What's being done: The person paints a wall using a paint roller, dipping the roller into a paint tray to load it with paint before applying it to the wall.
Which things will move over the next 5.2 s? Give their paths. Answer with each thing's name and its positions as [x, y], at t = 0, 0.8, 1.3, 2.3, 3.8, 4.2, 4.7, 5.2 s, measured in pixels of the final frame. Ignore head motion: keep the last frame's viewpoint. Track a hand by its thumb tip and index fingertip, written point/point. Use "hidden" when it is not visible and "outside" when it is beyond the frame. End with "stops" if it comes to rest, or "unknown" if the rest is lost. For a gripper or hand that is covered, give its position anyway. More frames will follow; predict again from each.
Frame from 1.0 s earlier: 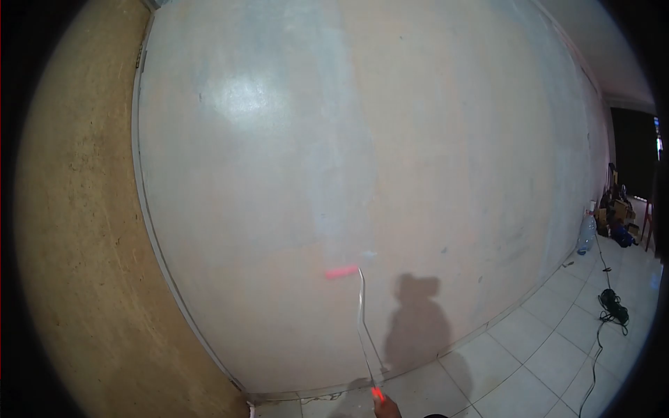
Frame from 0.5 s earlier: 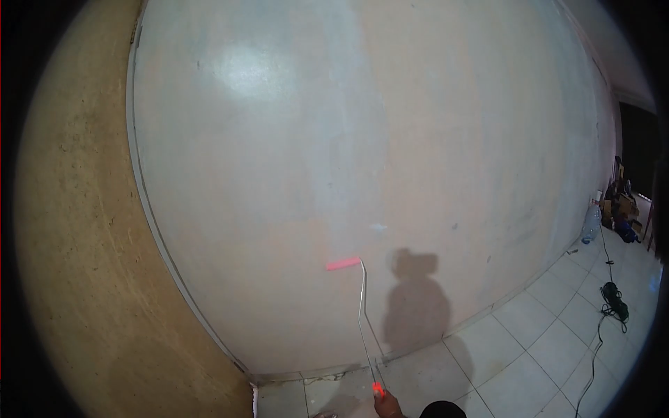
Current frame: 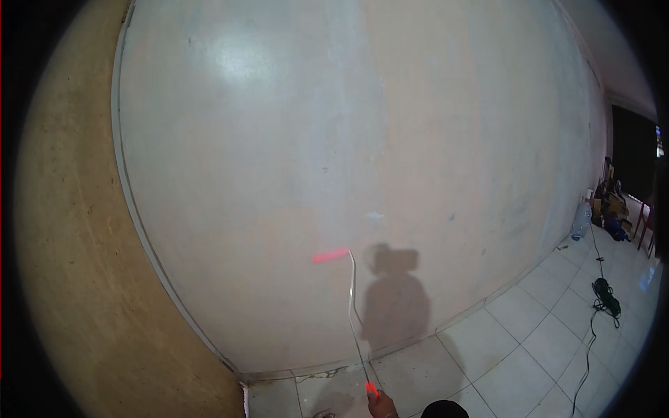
pink paint roller with long metal shaft and orange handle: [351, 309] [352, 250] [368, 246] [385, 263] [329, 218] [337, 287] [338, 314] [331, 322]
left hand: outside/[331, 412] [376, 355]/[387, 352] [383, 353]/[393, 353] [402, 365]/[411, 367] [360, 335]/[375, 345] [360, 380]/[372, 385] [360, 395]/[364, 394] [350, 399]/[360, 402]
right hand: [368, 383]/[369, 379] [380, 344]/[381, 348] [385, 343]/[385, 348] [410, 352]/[408, 357] [363, 319]/[363, 327] [358, 370]/[359, 374] [353, 387]/[355, 390] [346, 393]/[348, 398]

